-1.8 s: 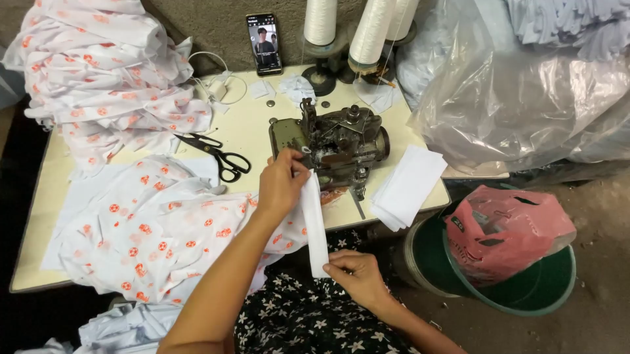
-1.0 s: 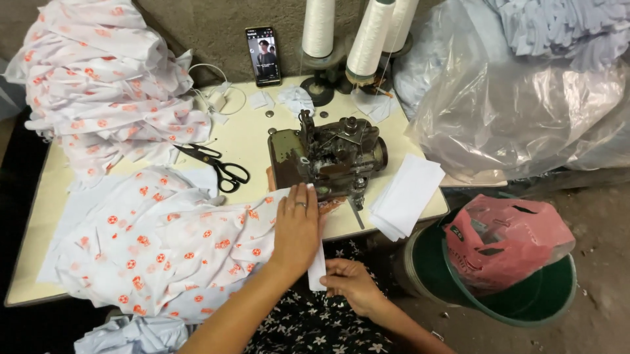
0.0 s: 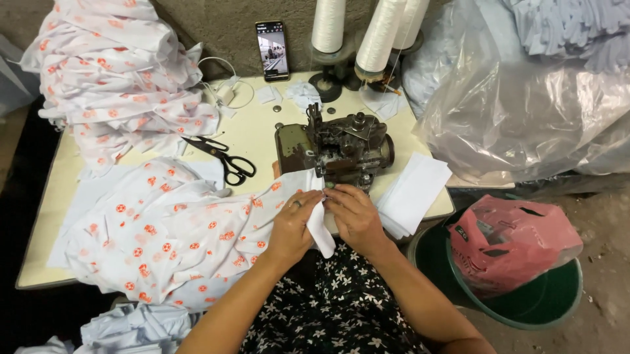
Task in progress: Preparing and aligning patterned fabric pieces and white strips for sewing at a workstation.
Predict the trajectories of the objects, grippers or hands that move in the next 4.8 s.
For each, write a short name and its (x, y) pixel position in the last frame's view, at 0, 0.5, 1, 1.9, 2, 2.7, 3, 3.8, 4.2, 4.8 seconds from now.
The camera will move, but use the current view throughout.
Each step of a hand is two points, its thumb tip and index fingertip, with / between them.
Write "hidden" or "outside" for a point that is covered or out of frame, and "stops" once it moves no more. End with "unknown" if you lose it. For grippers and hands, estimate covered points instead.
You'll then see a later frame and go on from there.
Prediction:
orange-patterned white fabric piece: (248, 218) (248, 215) (252, 209) (258, 205) (258, 203) (252, 202) (254, 199) (249, 200) (238, 219) (263, 226)
white fabric strip: (318, 218) (313, 210) (311, 197) (314, 181) (315, 178) (309, 166) (309, 162) (299, 153) (304, 165) (336, 202)
left hand: (319, 210)/(324, 198) (318, 203)/(325, 197) (319, 202)/(324, 191) (312, 202)/(325, 192) (314, 211)/(328, 200) (317, 195)/(324, 190) (322, 198)/(326, 193) (320, 190)/(320, 186) (301, 163)/(295, 146) (336, 208)/(336, 200)
right hand: (332, 204)/(322, 203) (333, 205)/(324, 204) (333, 201)/(325, 201) (334, 200)/(326, 199) (333, 197)/(325, 198) (335, 200)/(324, 200) (334, 198)/(326, 199) (336, 228)/(338, 210) (312, 234)/(312, 224) (316, 226)/(312, 221)

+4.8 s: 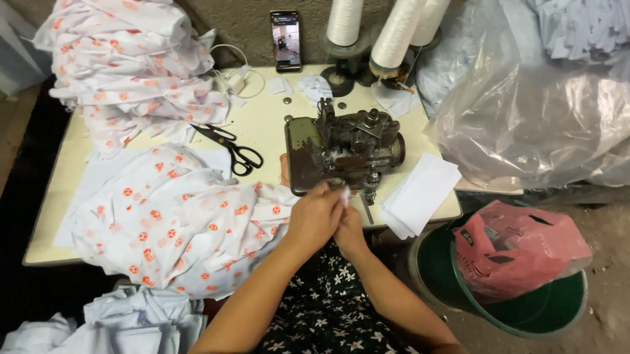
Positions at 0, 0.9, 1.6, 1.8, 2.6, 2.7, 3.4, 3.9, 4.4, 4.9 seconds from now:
orange-patterned white fabric piece: (268, 216) (244, 229) (336, 287) (305, 269) (246, 220) (247, 220) (258, 218) (260, 223) stops
white fabric strip: (344, 197) (284, 264) hidden hidden hidden hidden hidden hidden hidden hidden
white fabric strip: hidden hidden hidden hidden hidden hidden (423, 190) (423, 192) (423, 197) (443, 213)
left hand: (343, 203)/(343, 194) (193, 218)/(188, 219) (276, 276)/(284, 268) (230, 244)/(238, 236) (318, 186)/(320, 179) (322, 198)/(324, 180) (347, 207)/(341, 184) (399, 210)/(394, 196) (388, 205)/(393, 204) (444, 238)/(434, 179)
right hand: (322, 219)/(318, 214) (317, 301)/(298, 272) (371, 280)/(370, 278) (358, 266)/(357, 261) (312, 238)/(305, 232) (318, 243)/(312, 236) (397, 214)/(400, 210) (406, 211)/(405, 210) (443, 196)/(442, 192) (483, 192)/(481, 178)

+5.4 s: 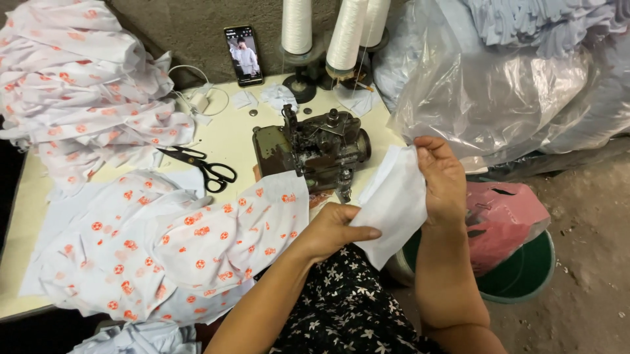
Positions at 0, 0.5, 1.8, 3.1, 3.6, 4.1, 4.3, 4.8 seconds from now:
white fabric strip: (394, 208) (342, 200) (323, 234) (308, 225) (308, 225) (316, 242) (314, 232) (306, 211)
left hand: (381, 235)/(382, 223) (317, 192)/(310, 183) (289, 186)/(289, 191) (293, 175)/(285, 163) (292, 176)/(288, 169) (321, 199)/(306, 174) (311, 195)/(306, 173) (306, 208)/(308, 193)
right hand: (419, 151)/(416, 143) (387, 195)/(390, 181) (355, 289)/(338, 276) (320, 268)/(330, 282) (320, 265)/(334, 281) (318, 265)/(317, 262) (318, 260)/(316, 257) (317, 197)/(308, 195)

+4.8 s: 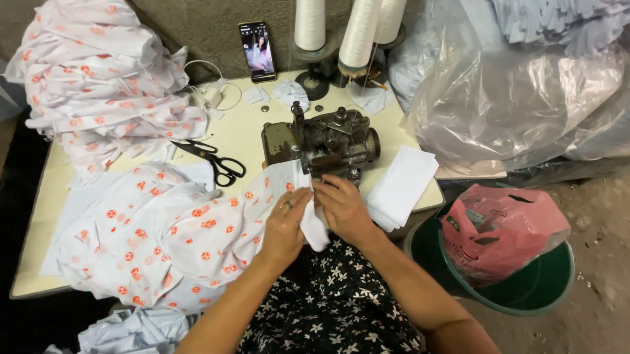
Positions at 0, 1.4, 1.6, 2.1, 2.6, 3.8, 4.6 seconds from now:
orange-patterned white fabric piece: (234, 221) (232, 195) (234, 198) (225, 199) (212, 221) (262, 282) (237, 246)
white fabric strip: (310, 211) (299, 167) (297, 161) (291, 154) (274, 146) hidden hidden
left hand: (311, 209)/(313, 193) (302, 194)/(309, 190) (310, 195)/(312, 194) (308, 192)/(309, 189) (297, 165)/(293, 155) (198, 321)/(205, 305) (271, 255)/(267, 236)
right hand: (322, 197)/(313, 195) (321, 196)/(314, 195) (320, 193)/(314, 194) (330, 189)/(322, 187) (328, 233)/(330, 211) (344, 256)/(318, 248) (295, 248)/(294, 240)

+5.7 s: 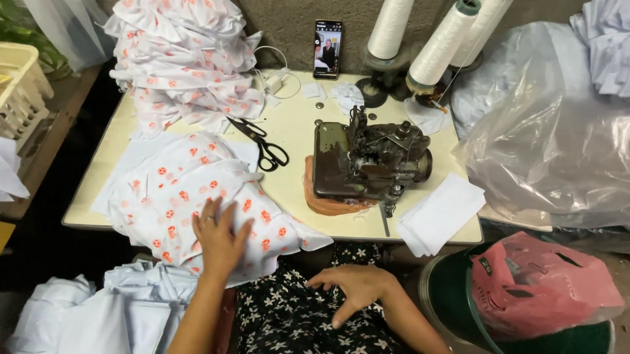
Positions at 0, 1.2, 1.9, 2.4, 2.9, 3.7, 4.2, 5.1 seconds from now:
orange-patterned white fabric piece: (222, 211) (244, 239) (311, 287) (263, 263) (242, 270) (213, 230) (218, 222) (412, 285)
orange-patterned white fabric piece: hidden hidden hidden hidden hidden (164, 214) (158, 219) (210, 252)
left hand: (251, 223)/(235, 204) (292, 226)/(300, 223) (320, 290)/(320, 282) (206, 265)/(189, 234) (152, 270)/(156, 271) (194, 222)/(178, 225) (212, 230)/(201, 231) (137, 246)/(136, 260)
right hand: (336, 322)/(306, 284) (301, 278)/(300, 237) (332, 286)/(346, 285) (337, 239)/(331, 230) (288, 218)/(280, 205) (192, 238)/(197, 225) (208, 226)/(208, 222) (471, 265)/(489, 256)

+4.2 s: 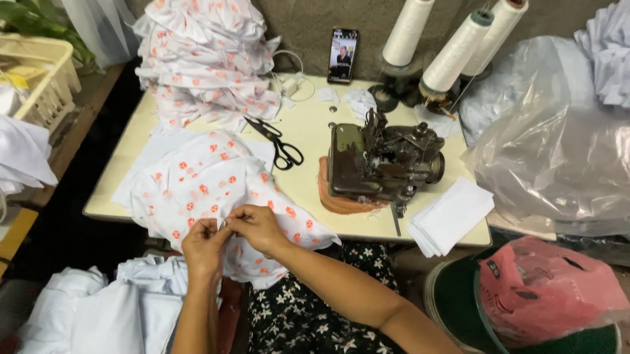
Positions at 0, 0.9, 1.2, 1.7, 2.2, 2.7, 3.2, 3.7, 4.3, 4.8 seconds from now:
orange-patterned white fabric piece: (236, 216) (425, 284) (380, 281) (322, 248) (282, 272) (248, 238) (252, 233) (254, 241) (280, 254) (272, 240)
orange-patterned white fabric piece: (202, 202) (239, 240) (249, 211) (249, 211) (249, 211) hidden hidden hidden hidden hidden
left hand: (230, 224)/(219, 225) (156, 238)/(154, 251) (243, 238)/(213, 214) (333, 242)/(338, 243) (281, 258)/(292, 251) (229, 173)/(228, 171) (246, 179)/(244, 174) (249, 191)/(249, 188) (301, 211)/(307, 209) (258, 189)/(259, 184)
right hand: (227, 220)/(227, 217) (484, 265)/(503, 257) (391, 251)/(386, 250) (332, 251)/(326, 233) (292, 268)/(274, 252) (283, 261)/(276, 248) (289, 243)/(287, 237) (285, 240)/(296, 242) (289, 253)/(299, 259) (329, 254)/(330, 263)

